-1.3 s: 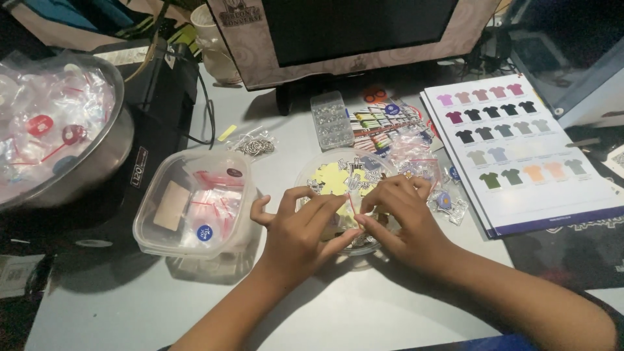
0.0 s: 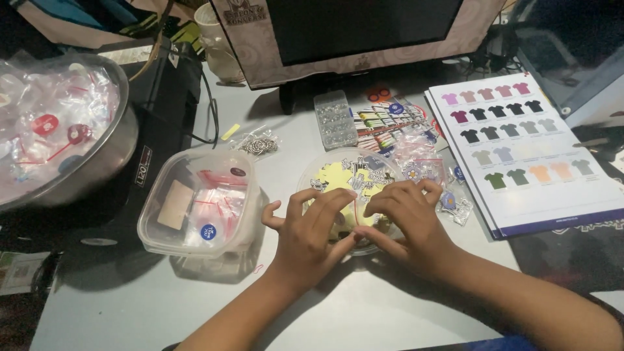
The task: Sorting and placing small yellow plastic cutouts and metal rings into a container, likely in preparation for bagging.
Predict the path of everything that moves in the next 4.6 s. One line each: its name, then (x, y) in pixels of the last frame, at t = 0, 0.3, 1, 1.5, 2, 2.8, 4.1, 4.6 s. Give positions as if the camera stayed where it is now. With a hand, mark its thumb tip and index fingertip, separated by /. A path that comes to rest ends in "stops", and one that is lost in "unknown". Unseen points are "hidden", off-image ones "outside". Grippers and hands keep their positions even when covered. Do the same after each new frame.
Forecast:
left hand: (362, 233)/(354, 199) (364, 230)/(352, 199) (352, 218)/(353, 217) (351, 218)/(348, 224) (352, 215)/(347, 219) (352, 221)/(344, 217) (353, 222)/(348, 216) (355, 224)/(344, 197)
right hand: (358, 228)/(367, 214) (362, 224)/(363, 218) (366, 215)/(371, 214) (365, 222)/(367, 216) (365, 217)/(363, 219) (359, 228)/(362, 220) (368, 218)/(365, 218) (373, 207)/(373, 203)

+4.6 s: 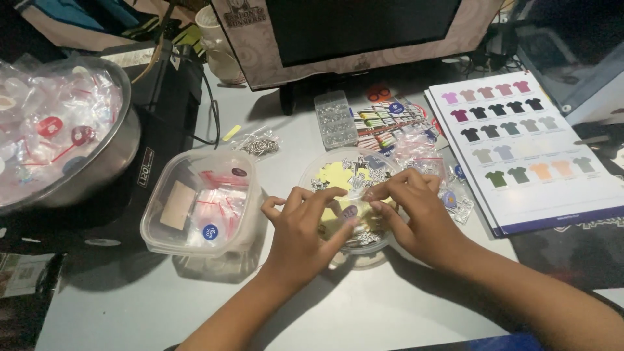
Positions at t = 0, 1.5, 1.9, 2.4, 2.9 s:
small clear zip bag with red seal: (353, 206) (355, 213) (356, 212) (362, 217) (371, 221)
left hand: (355, 223)/(345, 196) (354, 215)/(350, 198) (365, 214)/(345, 192) (371, 234)/(356, 206) (370, 234)/(368, 206)
right hand: (374, 205)/(374, 202) (360, 226)/(357, 215) (375, 213)/(360, 211) (363, 229)/(359, 216) (365, 226)/(363, 214)

